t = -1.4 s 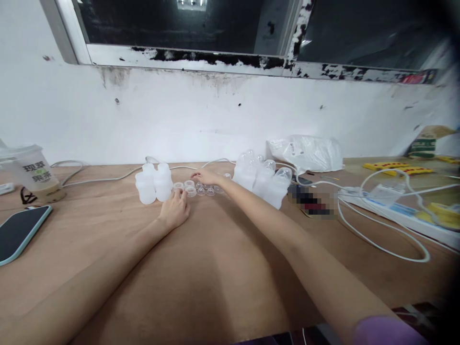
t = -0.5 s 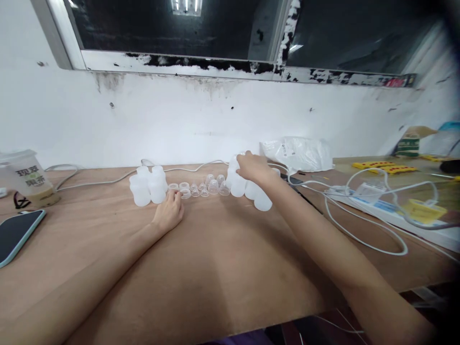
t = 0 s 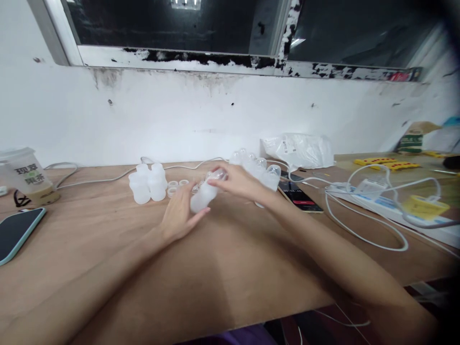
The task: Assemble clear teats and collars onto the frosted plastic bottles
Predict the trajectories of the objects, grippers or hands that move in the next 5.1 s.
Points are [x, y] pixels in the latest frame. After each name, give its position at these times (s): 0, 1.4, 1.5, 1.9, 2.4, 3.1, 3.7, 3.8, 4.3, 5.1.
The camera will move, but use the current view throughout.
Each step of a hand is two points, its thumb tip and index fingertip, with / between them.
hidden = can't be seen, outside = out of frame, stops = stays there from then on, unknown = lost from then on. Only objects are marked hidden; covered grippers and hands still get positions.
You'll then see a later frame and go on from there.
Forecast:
frosted plastic bottle: [203, 196] [165, 210] [165, 210] [165, 210] [176, 213] [175, 217] [174, 221] [173, 221] [179, 214] [176, 214]
clear dome cap: [218, 177] [231, 192] stops
clear screw collar: [213, 182] [185, 209] [185, 209] [185, 209] [199, 210] [197, 214] [196, 218] [195, 218] [201, 211] [201, 209]
clear silicone teat: hidden [193, 209] [193, 209] [193, 209] hidden hidden hidden hidden hidden [206, 206]
left hand: [204, 208]/[197, 184] [191, 215]/[188, 203] [192, 216]/[190, 203] [192, 216]/[189, 204] [196, 221]/[191, 203] [193, 229]/[188, 209] [188, 239]/[187, 220] [188, 239]/[186, 220] [195, 219]/[191, 206] [192, 219]/[188, 203]
right hand: [209, 184]/[212, 176] [228, 197]/[234, 183] [227, 195]/[233, 184] [227, 193]/[235, 178] [191, 220]/[193, 208] [191, 225]/[189, 210] [190, 232]/[188, 213] [190, 233]/[187, 214] [196, 219]/[193, 208] [202, 211]/[197, 200]

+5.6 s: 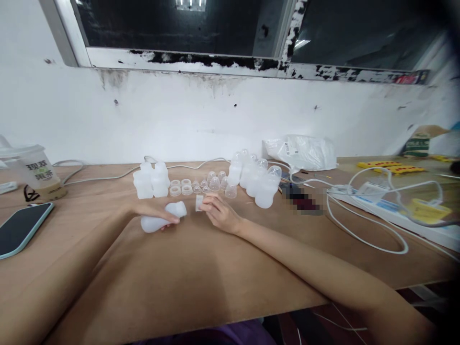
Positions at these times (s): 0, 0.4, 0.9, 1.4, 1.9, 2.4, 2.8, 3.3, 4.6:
frosted plastic bottle: [161, 218] [130, 201] [138, 198] stops
frosted plastic bottle: [267, 193] [267, 193] [267, 193] [267, 193] [267, 193] [267, 193] [267, 193] [267, 193] [187, 215]
clear dome cap: [275, 173] [275, 173] [275, 173] [275, 173] [275, 173] [275, 173] [275, 173] [275, 173] [208, 209]
clear screw collar: [200, 203] [196, 208] [196, 207] [191, 204] [192, 201] [189, 198] stops
clear silicone teat: [208, 202] [201, 205] [201, 205] [199, 202] [198, 200] [200, 196] stops
left hand: [180, 222]/[185, 217] [141, 201]/[132, 190] [147, 201]/[143, 194] [193, 216]/[192, 202] [198, 205]/[197, 195] [189, 203]/[189, 194] [187, 203]/[189, 196] [186, 203]/[188, 195] [204, 219]/[201, 204]
right hand: [206, 211]/[196, 211] [201, 211]/[195, 204] [201, 210]/[195, 204] [192, 205]/[193, 201] [196, 196]/[197, 199] [199, 199]/[201, 192] [202, 198]/[201, 188] [200, 196]/[201, 186] [200, 215]/[198, 204]

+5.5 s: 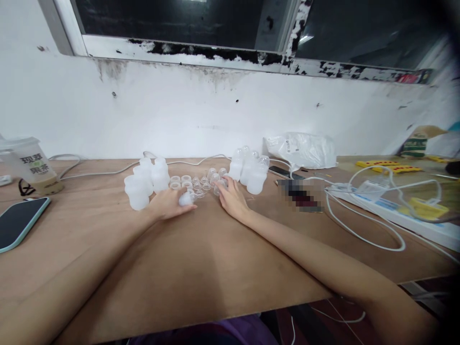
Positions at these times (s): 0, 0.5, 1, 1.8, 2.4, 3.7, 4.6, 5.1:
frosted plastic bottle: [173, 201] [182, 205] [181, 204] [169, 200] [158, 196] [156, 190] stops
clear screw collar: [190, 196] [200, 201] [201, 199] [194, 200] [188, 206] [196, 203] [176, 195] [176, 194]
clear silicone teat: [196, 196] [201, 196] [205, 196] [201, 199] [196, 204] [199, 202] [211, 195] [211, 193]
left hand: [196, 206]/[186, 194] [206, 215]/[194, 195] [205, 216]/[194, 192] unknown
right hand: [221, 194]/[213, 183] [194, 203]/[194, 202] [205, 193]/[205, 192] [205, 202]/[200, 204] [199, 212]/[192, 204] [195, 207]/[195, 200] [210, 199]/[211, 193] [209, 194]/[211, 190]

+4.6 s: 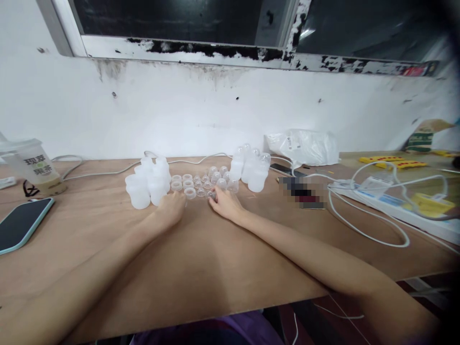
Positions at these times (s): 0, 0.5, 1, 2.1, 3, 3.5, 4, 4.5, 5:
frosted plastic bottle: [258, 177] [258, 177] [258, 177] [233, 184] [181, 203] [189, 207] stops
clear dome cap: [264, 160] [264, 160] [264, 160] [259, 172] [244, 194] [241, 192] stops
clear screw collar: hidden hidden hidden [251, 176] [197, 200] [212, 204] [203, 202] [204, 202] [208, 203]
clear silicone teat: hidden hidden hidden hidden [204, 198] [217, 203] stops
left hand: [181, 204]/[181, 204] [175, 199]/[180, 199] [180, 196]/[183, 195] [208, 200]/[206, 179] [204, 207]/[193, 195] [205, 212]/[206, 196] [203, 210]/[197, 197] [205, 211]/[192, 198] [209, 214]/[195, 198]
right hand: [211, 198]/[212, 191] [211, 192]/[213, 188] [209, 193]/[210, 179] [244, 181]/[252, 166] [239, 199]/[237, 189] [213, 200]/[211, 194] [199, 201]/[201, 204] [201, 207]/[199, 199] [203, 211]/[201, 203]

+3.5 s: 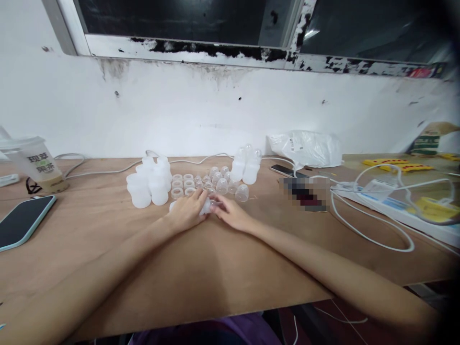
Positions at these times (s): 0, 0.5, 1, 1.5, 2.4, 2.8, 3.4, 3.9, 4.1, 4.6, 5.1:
frosted plastic bottle: [189, 207] [185, 206] [186, 205] [187, 206] [176, 216] [134, 207] stops
clear dome cap: [241, 153] [241, 153] [241, 153] [241, 153] [241, 153] [241, 153] [241, 153] [241, 153] [241, 153] [241, 153] [233, 170]
clear screw collar: [212, 205] [203, 202] [204, 202] [209, 203] [205, 204] [204, 215] [203, 216] [198, 206] [192, 207] [192, 202] [192, 202]
clear silicone teat: [217, 204] [216, 204] [215, 204] [214, 203] [212, 203] [207, 210] [206, 211] [203, 203] [207, 200] [205, 199] [203, 199]
left hand: [205, 213]/[206, 197] [204, 211]/[197, 197] [206, 212]/[192, 198] [209, 215]/[195, 198] [198, 224]/[190, 203] [143, 213]/[133, 204] [147, 216]/[133, 201] [203, 214]/[201, 202] [197, 211]/[197, 201] [193, 208]/[195, 197] [193, 206]/[195, 192]
right hand: [214, 201]/[212, 195] [199, 201]/[201, 204] [201, 207]/[200, 200] [203, 212]/[202, 204] [215, 207]/[207, 205] [202, 216]/[202, 209] [199, 212]/[202, 207] [202, 202]/[201, 201] [204, 201]/[205, 197] [205, 202]/[205, 195] [234, 166]/[236, 155]

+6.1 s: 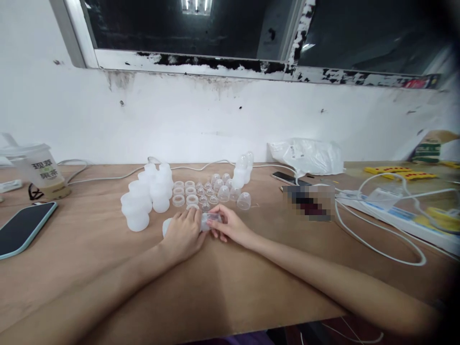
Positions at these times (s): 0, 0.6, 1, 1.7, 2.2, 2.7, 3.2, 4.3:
frosted plastic bottle: [182, 226] [183, 220] [192, 224] [190, 227] [189, 227] [186, 227] [165, 213] [155, 208]
clear dome cap: [213, 221] [232, 206] [233, 202] stops
clear screw collar: [205, 222] [199, 215] [210, 216] [212, 224] [212, 222] [213, 215] [207, 220] [204, 223]
clear silicone teat: hidden [209, 212] [215, 210] [216, 215] [217, 219] [219, 212] [217, 215] [208, 220]
left hand: [207, 228]/[202, 216] [203, 222]/[196, 204] [205, 228]/[204, 206] [202, 230]/[200, 211] [203, 231]/[202, 212] [204, 234]/[199, 213] [177, 217]/[179, 202] [206, 226]/[203, 214]
right hand: [207, 220]/[210, 214] [230, 212]/[227, 200] [215, 211]/[212, 208] [210, 234]/[202, 217] [209, 230]/[207, 216] [215, 218]/[212, 210] [215, 223]/[211, 214] [204, 222]/[203, 217]

